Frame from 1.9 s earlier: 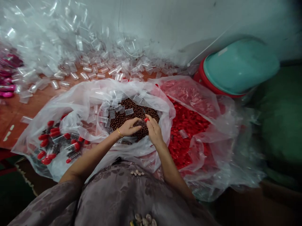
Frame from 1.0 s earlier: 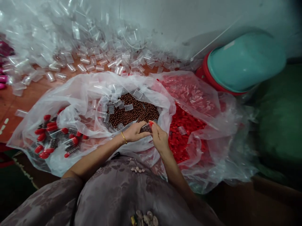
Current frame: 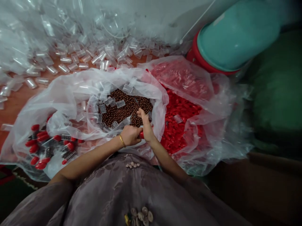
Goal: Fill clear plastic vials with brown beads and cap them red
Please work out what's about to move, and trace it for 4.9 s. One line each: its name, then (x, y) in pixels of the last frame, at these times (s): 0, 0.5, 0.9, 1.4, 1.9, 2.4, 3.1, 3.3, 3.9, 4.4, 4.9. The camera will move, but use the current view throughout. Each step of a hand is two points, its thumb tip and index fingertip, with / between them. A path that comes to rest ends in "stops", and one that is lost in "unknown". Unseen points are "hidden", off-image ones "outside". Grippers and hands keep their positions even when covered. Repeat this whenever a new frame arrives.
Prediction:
clear plastic vial: (138, 134) (67, 150) hidden hidden hidden hidden hidden hidden hidden hidden hidden
red cap: (142, 134) (70, 147) hidden hidden hidden hidden hidden hidden hidden hidden hidden
empty clear plastic vial: (178, 119) (178, 117) (177, 121) (132, 115) hidden hidden hidden hidden hidden hidden hidden
clear plastic vial: hidden hidden hidden hidden hidden (122, 109) (129, 103) (131, 110) (135, 121) (137, 122) (134, 123)
red cap: hidden hidden hidden hidden hidden (171, 115) (161, 106) (147, 105) (141, 111) (138, 114) (139, 119)
left hand: (140, 137)/(140, 134) (76, 149)/(71, 150) (97, 127)/(96, 122) (122, 102)/(120, 98) (118, 109)/(125, 105) (123, 110)/(121, 111) (131, 106)/(132, 103) (133, 114)/(133, 109) (139, 124)/(139, 121) (143, 125)/(141, 125) (142, 126)/(139, 128)
right hand: (147, 114)/(137, 107) (177, 120)/(181, 115) (175, 123)/(178, 120) (130, 115)/(132, 108) (175, 111)/(175, 109) (169, 118)/(169, 118) (162, 112)/(160, 110) (147, 112)/(147, 109) (143, 118)/(142, 110) (143, 124)/(140, 113) (133, 126)/(134, 115)

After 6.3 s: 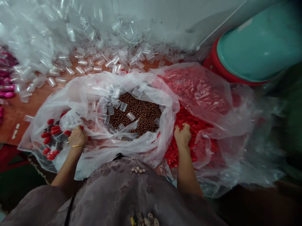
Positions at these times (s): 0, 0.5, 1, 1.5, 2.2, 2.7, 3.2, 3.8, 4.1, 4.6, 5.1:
clear plastic vial: (131, 116) (131, 116) (130, 108) (129, 100) (137, 122) (139, 125) (141, 126) (141, 131) (144, 140) (129, 138) (68, 135)
red cap: hidden (180, 125) (171, 123) (167, 120) (146, 120) (145, 122) (146, 123) (147, 129) (149, 140) (133, 138) (73, 133)
left hand: (84, 130)/(81, 128) (124, 115)/(122, 120) unknown
right hand: (178, 126)/(182, 125) (176, 124)/(175, 123) (166, 124)/(166, 124) (163, 121)/(163, 120) (149, 119)/(143, 118) (147, 126)/(145, 117) (147, 131)/(146, 119) (150, 134)/(145, 127) (153, 124)/(144, 123) (172, 123)/(163, 118) (181, 127)/(184, 124)

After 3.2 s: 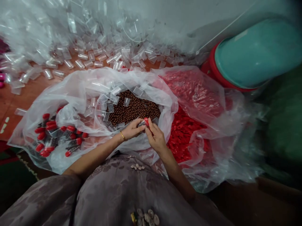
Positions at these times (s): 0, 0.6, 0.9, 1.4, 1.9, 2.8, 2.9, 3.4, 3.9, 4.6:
clear plastic vial: (142, 124) (142, 129) (143, 138) (128, 136) (64, 131) hidden hidden hidden hidden hidden
red cap: (147, 122) (147, 128) (148, 138) (132, 136) (70, 129) hidden hidden hidden hidden hidden
clear plastic vial: hidden hidden hidden hidden hidden (135, 107) (135, 102) (133, 113) (127, 116) (132, 107)
red cap: hidden hidden hidden hidden hidden (174, 126) (173, 124) (153, 115) (146, 122) (146, 122)
left hand: (148, 126)/(147, 125) (150, 134)/(147, 131) (144, 142)/(145, 139) (130, 138)/(129, 136) (76, 129)/(64, 126) (139, 105)/(137, 107) (140, 103)/(138, 104) (135, 114)/(135, 111) (123, 117)/(128, 114) (135, 104)/(135, 107)
right hand: (147, 129)/(147, 118) (150, 133)/(145, 126) (153, 122)/(144, 122) (171, 122)/(162, 117) (177, 127)/(179, 124) (179, 122)/(179, 122) (178, 120)/(177, 119) (152, 118)/(151, 115) (144, 125)/(144, 121) (145, 124)/(145, 121)

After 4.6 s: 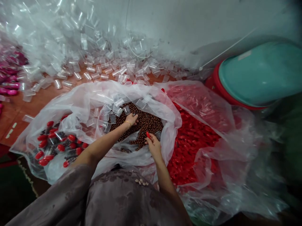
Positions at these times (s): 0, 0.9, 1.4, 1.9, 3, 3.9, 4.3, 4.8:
clear plastic vial: (135, 118) (135, 136) (137, 138) (137, 141) (138, 156) (141, 163) (133, 159) (63, 151)
red cap: (148, 135) (146, 139) (146, 132) hidden (144, 154) (146, 163) (137, 160) (68, 148)
left hand: (138, 115)/(138, 118) (135, 139)/(137, 136) (139, 145)/(139, 140) (140, 147)/(140, 143) (142, 165)/(140, 160) (142, 174)/(141, 170) (137, 165)/(136, 163) (73, 149)/(65, 149)
right hand: (147, 137)/(147, 134) (148, 139)/(150, 140) (149, 139)/(146, 132) unknown

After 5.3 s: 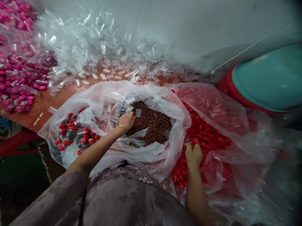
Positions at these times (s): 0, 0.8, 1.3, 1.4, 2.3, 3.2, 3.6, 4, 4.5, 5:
clear plastic vial: hidden (141, 108) (139, 117) (139, 119) (140, 119) (147, 133) (145, 138) (147, 139) (143, 143) (147, 155)
red cap: (194, 143) (172, 111) (161, 95) (164, 96) (216, 102) (160, 131) (150, 136) (152, 139) (148, 143) (152, 156)
left hand: (134, 117)/(132, 116) (144, 110)/(143, 109) (139, 120)/(140, 116) (138, 122)/(139, 119) (143, 122)/(141, 122) (148, 137)/(151, 134) (148, 142)/(150, 140) (147, 146)/(147, 144) (148, 149)/(146, 146) (148, 160)/(148, 157)

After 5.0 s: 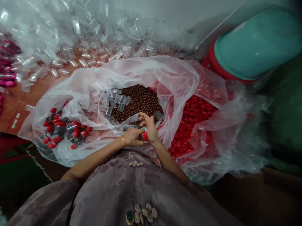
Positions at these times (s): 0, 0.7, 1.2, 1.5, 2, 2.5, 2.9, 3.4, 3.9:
clear plastic vial: (141, 137) (140, 134) (68, 131) hidden hidden hidden hidden hidden hidden
red cap: (145, 137) (144, 133) (73, 129) hidden hidden hidden hidden hidden hidden
clear plastic vial: hidden hidden hidden hidden (132, 105) (138, 97) (138, 107) (141, 114) (142, 118)
red cap: hidden hidden hidden hidden (189, 130) (207, 118) (150, 110) (146, 111) (147, 116)
left hand: (142, 141)/(141, 139) (143, 138)/(141, 137) (78, 129)/(69, 127) (113, 109)/(115, 108) (132, 106)/(129, 107) (141, 100)/(140, 99) (140, 109)/(140, 105) (145, 116)/(144, 117) (146, 123)/(144, 120)
right hand: (151, 118)/(140, 114) (164, 115)/(150, 114) (181, 128)/(184, 126) (182, 128)/(184, 128) (187, 129)/(188, 128) (200, 119)/(196, 118) (151, 114)/(148, 111) (150, 117)/(147, 107) (150, 121)/(147, 111)

